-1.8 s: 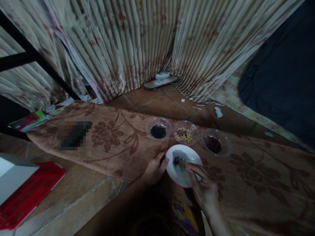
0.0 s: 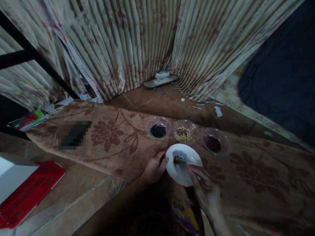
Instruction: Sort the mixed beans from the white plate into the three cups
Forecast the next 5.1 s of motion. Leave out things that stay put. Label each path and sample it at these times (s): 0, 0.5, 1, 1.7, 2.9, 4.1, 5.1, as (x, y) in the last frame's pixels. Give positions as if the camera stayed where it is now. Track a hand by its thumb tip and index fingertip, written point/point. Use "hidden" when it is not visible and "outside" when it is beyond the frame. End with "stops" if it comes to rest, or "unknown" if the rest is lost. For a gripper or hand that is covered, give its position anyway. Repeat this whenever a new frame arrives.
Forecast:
metal fork: (193, 171) (211, 151) (201, 168) (195, 169) (243, 161) (193, 170) (239, 162)
right hand: (190, 173)/(187, 170) (209, 150)/(206, 148) (200, 171)/(198, 168) (192, 171)/(189, 167) (239, 157)/(238, 156) (191, 173)/(187, 170) (237, 162)/(238, 161)

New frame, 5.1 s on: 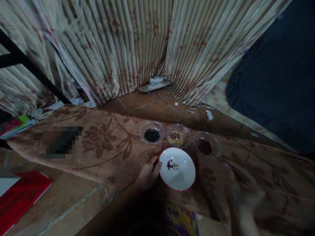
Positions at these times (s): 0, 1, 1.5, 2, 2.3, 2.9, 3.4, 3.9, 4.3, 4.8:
metal fork: (227, 165) (217, 167) (217, 168) (221, 176) (219, 172) (217, 169) (219, 169) (218, 170) (218, 169) (222, 179)
right hand: (225, 164)/(226, 164) (216, 168)/(215, 166) (217, 169)/(216, 168) (220, 178)/(219, 174) (218, 171)/(217, 169) (216, 169)/(215, 168) (218, 169)/(217, 168) (216, 168)/(215, 167) (216, 169)/(215, 167) (218, 178)/(218, 175)

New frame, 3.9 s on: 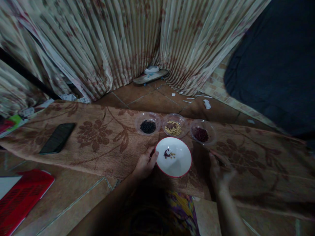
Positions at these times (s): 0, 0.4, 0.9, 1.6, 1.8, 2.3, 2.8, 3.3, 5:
metal fork: (213, 155) (214, 154) (216, 163) (213, 161) (207, 174) (243, 185) (274, 189) (247, 181) (206, 156)
left hand: (158, 152)/(160, 148) (157, 153)/(160, 148) (158, 152)/(160, 147) (157, 152)/(160, 148) (158, 153)/(160, 149) (160, 153)/(158, 149) (166, 156)/(163, 150) (164, 157)/(162, 156) (156, 156)/(158, 150)
right hand: (211, 154)/(211, 153) (212, 154)/(211, 153) (213, 162)/(213, 160) (217, 162)/(217, 159) (212, 173)/(208, 168) (254, 189)/(241, 183) (282, 195)/(266, 182) (253, 181)/(239, 175) (205, 155)/(205, 154)

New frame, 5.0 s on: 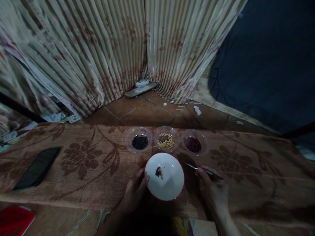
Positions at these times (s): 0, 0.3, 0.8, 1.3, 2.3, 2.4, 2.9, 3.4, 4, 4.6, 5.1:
metal fork: (201, 170) (196, 170) (194, 170) (217, 166) (223, 156) (223, 157) (221, 158) (227, 160) (228, 165) (175, 180) (172, 181)
right hand: (200, 169)/(200, 168) (194, 171)/(192, 168) (192, 171)/(190, 169) (209, 165)/(211, 164) (222, 157)/(219, 154) (221, 157)/(218, 155) (218, 156)/(217, 155) (225, 158)/(227, 156) (227, 167)/(229, 164) (174, 185)/(172, 180) (170, 184)/(169, 180)

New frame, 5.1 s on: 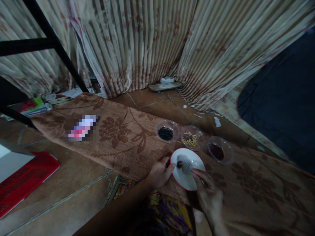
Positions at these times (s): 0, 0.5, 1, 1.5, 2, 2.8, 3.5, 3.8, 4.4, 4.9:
metal fork: (196, 174) (197, 174) (231, 175) (250, 168) (198, 169) (201, 169) (200, 170) (197, 168) stops
right hand: (195, 175)/(192, 172) (195, 175)/(194, 173) (226, 173)/(228, 172) (249, 164)/(250, 163) (197, 171)/(194, 169) (199, 168)/(194, 165) (196, 170)/(192, 167) (195, 169)/(194, 165) (193, 167)/(192, 166) (190, 167)/(189, 166)

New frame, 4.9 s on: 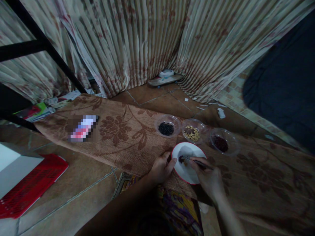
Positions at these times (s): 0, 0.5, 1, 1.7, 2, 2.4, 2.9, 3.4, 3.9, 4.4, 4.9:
metal fork: (197, 163) (203, 162) (245, 151) (200, 164) (197, 164) (197, 164) (197, 165) (198, 165) (260, 152) (225, 165) (200, 168)
right hand: (192, 161)/(191, 160) (199, 161)/(197, 160) (239, 148)/(240, 148) (194, 164)/(192, 161) (192, 163)/(189, 161) (192, 163)/(189, 161) (193, 163)/(189, 162) (192, 163)/(190, 161) (247, 147)/(246, 146) (218, 159)/(214, 158) (194, 168)/(190, 164)

